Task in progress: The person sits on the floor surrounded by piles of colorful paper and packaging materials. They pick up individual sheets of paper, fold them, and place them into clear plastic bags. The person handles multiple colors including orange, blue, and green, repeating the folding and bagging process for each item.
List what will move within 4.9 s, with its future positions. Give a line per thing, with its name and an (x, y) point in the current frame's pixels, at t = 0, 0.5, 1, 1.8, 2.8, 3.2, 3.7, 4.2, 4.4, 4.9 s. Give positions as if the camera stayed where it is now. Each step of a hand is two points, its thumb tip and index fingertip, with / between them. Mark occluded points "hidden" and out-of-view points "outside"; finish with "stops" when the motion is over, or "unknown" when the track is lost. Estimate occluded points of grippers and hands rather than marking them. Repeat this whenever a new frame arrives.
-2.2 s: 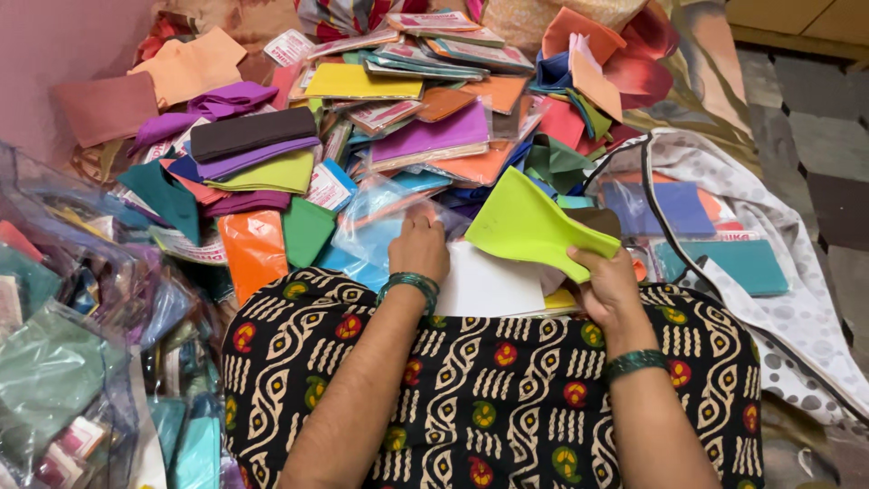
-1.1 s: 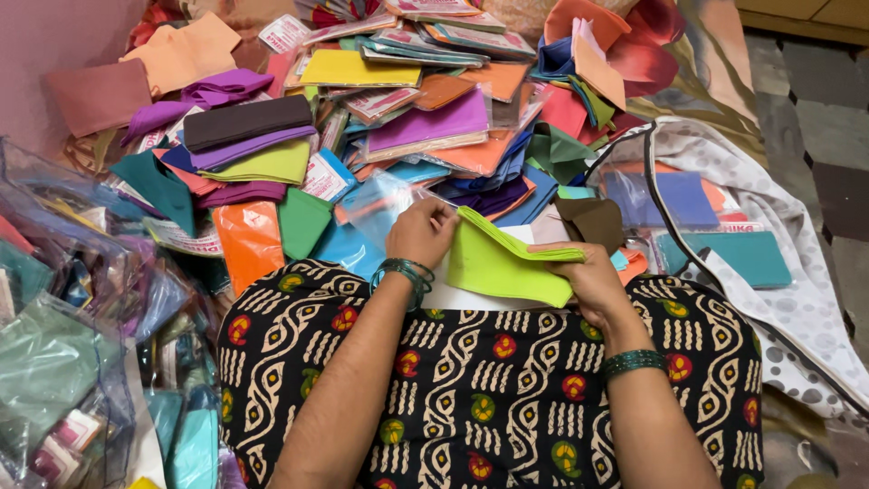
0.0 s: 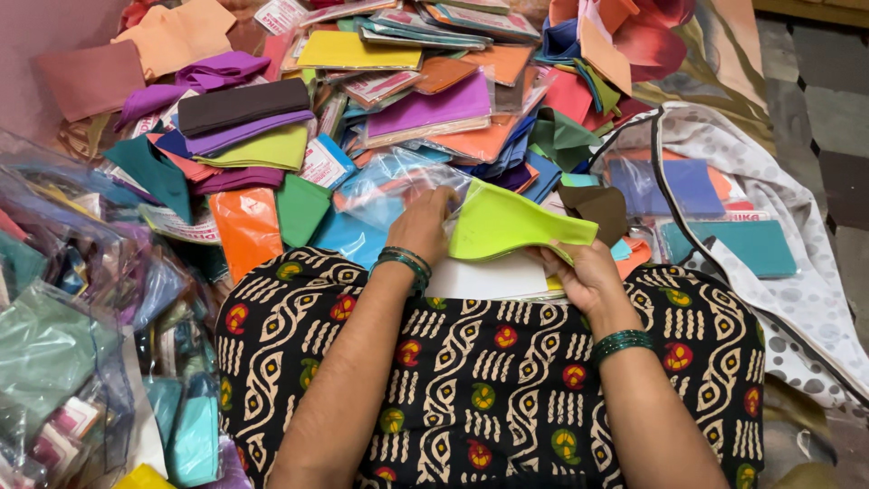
lime green folded cloth: (512, 224) (512, 235) (521, 239) (502, 230) (499, 224) (522, 238) (519, 246) (508, 243) (508, 244) (499, 211)
clear plastic bag: (398, 190) (396, 189) (399, 193) (397, 195) (414, 189) (432, 181) (417, 179) (421, 174) (420, 166) (440, 123)
left hand: (447, 225)/(452, 202) (448, 232)/(455, 202) (470, 268)/(498, 200) (483, 231)/(491, 204) (473, 212)/(470, 207) (502, 232)/(502, 224) (488, 232)/(481, 210) (490, 227)/(488, 219) (481, 234)/(474, 220) (431, 183)/(414, 164)
right hand: (556, 238)/(551, 227) (547, 239)/(546, 223) (563, 239)/(554, 222) (527, 249)/(519, 232) (530, 247)/(524, 232) (522, 242)/(543, 204) (554, 264)/(548, 251) (536, 252)/(536, 237) (535, 260)/(552, 237) (546, 243)/(540, 232)

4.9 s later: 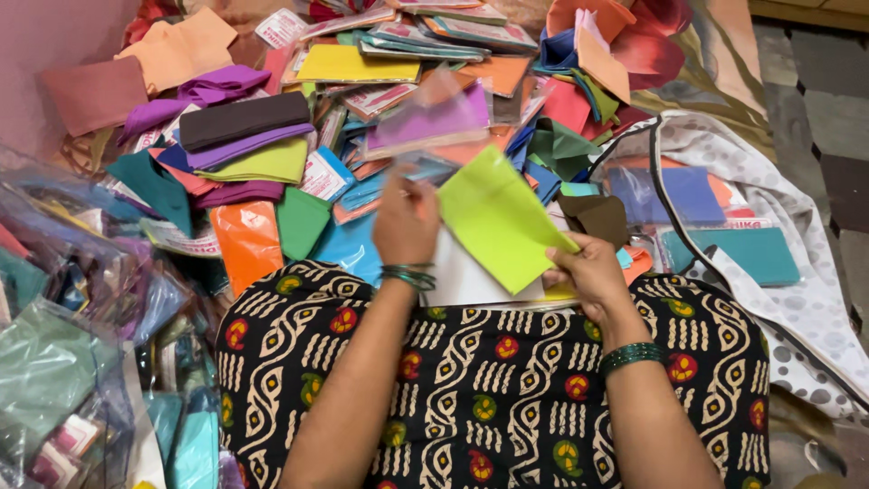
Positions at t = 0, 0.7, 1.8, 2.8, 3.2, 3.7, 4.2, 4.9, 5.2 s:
lime green folded cloth: (501, 219) (507, 199) (503, 204) (403, 192) (410, 183) (412, 181) (415, 186) (415, 183) (422, 187)
clear plastic bag: (441, 133) (465, 107) (501, 198) (400, 191) (410, 183) (412, 181) (415, 186) (415, 183) (422, 187)
white label card with blue print: (472, 274) (472, 274) (472, 274) (472, 274) (472, 274) (472, 274) (472, 274) (498, 265) (537, 257)
left hand: (432, 192)/(416, 173) (488, 212)/(486, 209) (497, 238)/(491, 235) (407, 200)/(334, 178) (463, 247)/(443, 213) (456, 228)/(451, 226) (460, 236)/(455, 231) (464, 220)/(459, 220) (464, 216)/(459, 216)
right hand: (548, 251)/(542, 239) (549, 243)/(545, 234) (549, 245)/(547, 234) (489, 266)/(493, 243) (506, 274)/(517, 247) (526, 282)/(544, 250) (530, 270)/(553, 236) (526, 270)/(548, 239) (579, 261)/(579, 243)

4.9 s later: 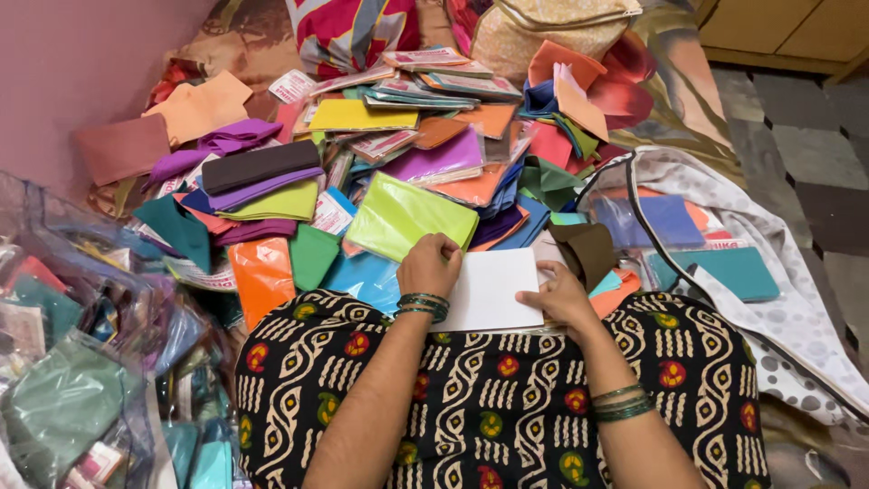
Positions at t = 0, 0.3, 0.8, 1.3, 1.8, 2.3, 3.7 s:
lime green folded cloth: (411, 219) (418, 222) (413, 225) (412, 227) (411, 228) (412, 230) (397, 239)
clear plastic bag: (411, 219) (418, 222) (413, 225) (415, 227) (413, 228) (414, 230) (402, 238)
white label card with blue print: (490, 289) (524, 280) (520, 262) (523, 254) (522, 241) (535, 241) (503, 256)
left hand: (458, 251)/(453, 251) (457, 247)/(452, 247) (462, 251)/(457, 249) (455, 245)/(454, 239) (446, 239)/(445, 236) (446, 241)/(444, 228) (451, 264)/(449, 263)
right hand: (519, 296)/(538, 267) (568, 285)/(566, 268) (563, 281)/(556, 269) (574, 258)/(580, 231) (555, 272)/(554, 281) (567, 269)/(565, 259) (530, 282)/(527, 271)

